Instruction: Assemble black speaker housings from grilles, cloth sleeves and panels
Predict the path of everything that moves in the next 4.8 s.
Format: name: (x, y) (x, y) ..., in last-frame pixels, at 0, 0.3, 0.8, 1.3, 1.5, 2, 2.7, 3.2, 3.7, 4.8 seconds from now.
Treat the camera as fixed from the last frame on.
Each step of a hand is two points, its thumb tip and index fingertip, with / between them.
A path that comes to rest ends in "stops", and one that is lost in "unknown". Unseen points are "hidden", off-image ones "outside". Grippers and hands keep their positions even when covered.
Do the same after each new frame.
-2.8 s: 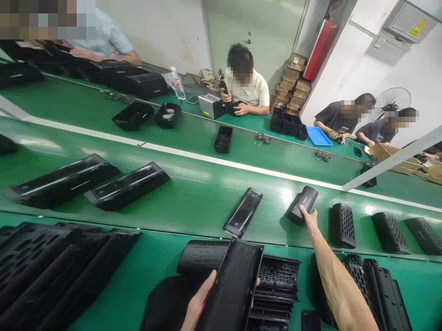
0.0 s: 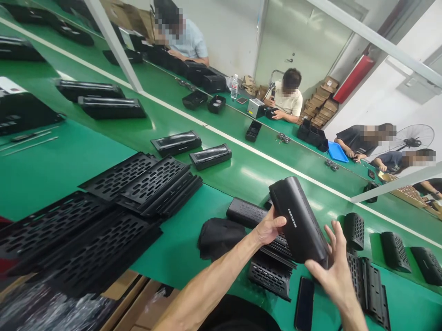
black speaker body: (298, 221) (305, 217) (316, 231) (308, 223) (300, 217) (292, 231) (288, 237) (282, 245) (285, 246) (329, 212)
black perforated grille with cloth lining: (287, 230) (296, 227) (296, 231) (295, 237) (295, 239) (287, 249) (282, 256) (281, 249) (284, 248) (332, 211)
left hand: (288, 220)/(291, 201) (287, 214)/(291, 191) (288, 222)/(300, 185) (276, 205)/(289, 190) (280, 212)/(288, 203) (272, 234)/(273, 203) (272, 234)/(271, 206) (267, 223)/(266, 221) (269, 231)/(269, 219) (220, 256)/(215, 262)
right hand: (301, 249)/(328, 218) (305, 244)/(331, 229) (327, 260)/(340, 234) unknown

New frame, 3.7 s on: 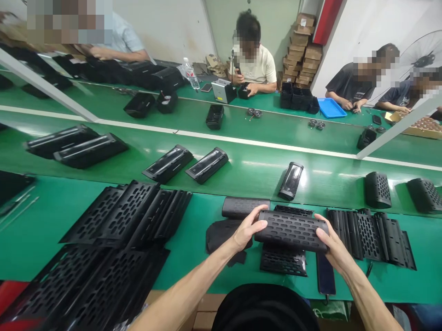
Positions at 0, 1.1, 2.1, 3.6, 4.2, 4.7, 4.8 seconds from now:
black speaker body: (290, 229) (342, 179) stops
black perforated grille with cloth lining: (290, 231) (344, 178) stops
black cloth sleeve: (224, 238) (233, 242) (272, 285) (278, 260) (282, 260) stops
left hand: (265, 222)/(267, 207) (234, 251)/(232, 257) (262, 272)/(257, 271) (261, 251)/(258, 249) (260, 251)/(258, 247) (261, 256)/(260, 244) (260, 259)/(260, 242)

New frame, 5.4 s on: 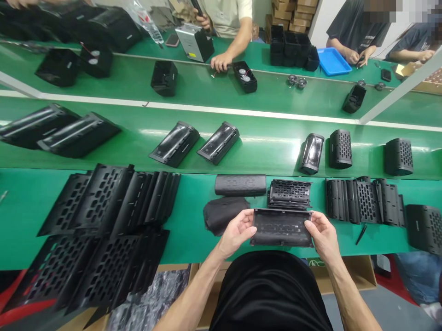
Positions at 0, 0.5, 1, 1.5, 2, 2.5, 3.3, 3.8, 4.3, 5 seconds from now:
black speaker body: (311, 154) (311, 154) (311, 154) (311, 154) (320, 150) (306, 147) (285, 181) (275, 193) (273, 188) (264, 169)
black perforated grille: (282, 227) (281, 224) (280, 220) (280, 218) (265, 201) (251, 185) (264, 188) (268, 198) (270, 195) hidden
black cloth sleeve: (282, 228) (281, 225) (280, 221) (280, 219) (266, 202) (252, 185) hidden hidden hidden hidden
left hand: (256, 229)/(257, 213) (257, 223)/(258, 212) (258, 215)/(258, 210) (253, 205)/(256, 208) unknown
right hand: (306, 220)/(307, 216) (308, 217)/(306, 214) (306, 213)/(306, 210) (307, 210)/(307, 208) (317, 156)/(317, 159) (301, 148)/(314, 146) (296, 188)/(306, 142) (292, 193)/(300, 144) unknown

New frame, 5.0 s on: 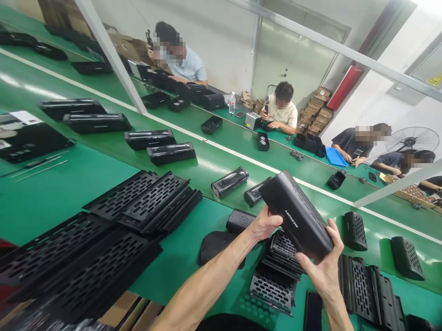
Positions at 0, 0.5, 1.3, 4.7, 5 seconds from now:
black speaker body: (297, 216) (311, 218) (311, 215) (290, 256) (292, 265)
left hand: (284, 220)/(290, 202) (277, 217)/(287, 165) (279, 207)/(285, 165) (270, 232)/(270, 237) (271, 239)/(269, 244)
right hand: (297, 247)/(326, 226) (317, 255)/(340, 228) (319, 249)/(340, 221) (314, 270)/(316, 248) (313, 271)/(310, 261)

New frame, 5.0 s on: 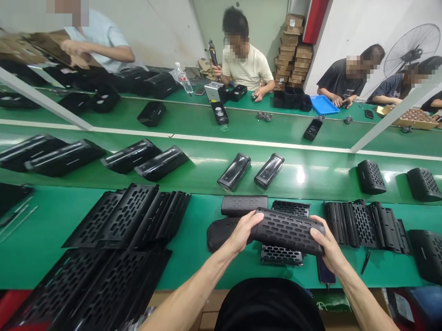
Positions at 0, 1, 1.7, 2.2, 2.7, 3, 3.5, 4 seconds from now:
black speaker body: (287, 230) (298, 210) (315, 171) stops
black perforated grille: (287, 232) (298, 211) (318, 169) stops
black cloth sleeve: (222, 234) (222, 234) (222, 234) (230, 234) (256, 246) (276, 251) (280, 254) (279, 255)
left hand: (263, 212)/(266, 216) (272, 215)/(264, 191) unknown
right hand: (312, 228)/(310, 218) (322, 219)/(322, 207) (318, 179)/(325, 180) (310, 225)/(312, 222) (256, 251)/(260, 244) (283, 247)/(286, 254) (299, 249)/(301, 249) (298, 244)/(300, 243)

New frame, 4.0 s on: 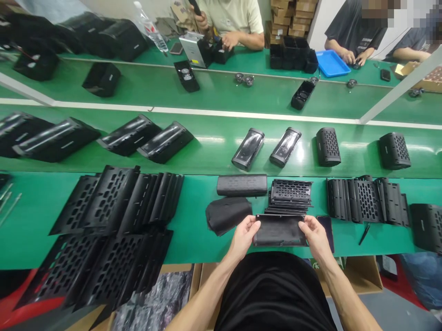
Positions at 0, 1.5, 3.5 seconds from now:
black cloth sleeve: (280, 232) (282, 230) (253, 191)
black perforated grille: (280, 230) (282, 229) (250, 191)
left hand: (260, 221)/(258, 225) (257, 231)/(260, 215) (240, 182)/(276, 183)
right hand: (299, 221)/(301, 220) (312, 218)/(314, 218) unknown

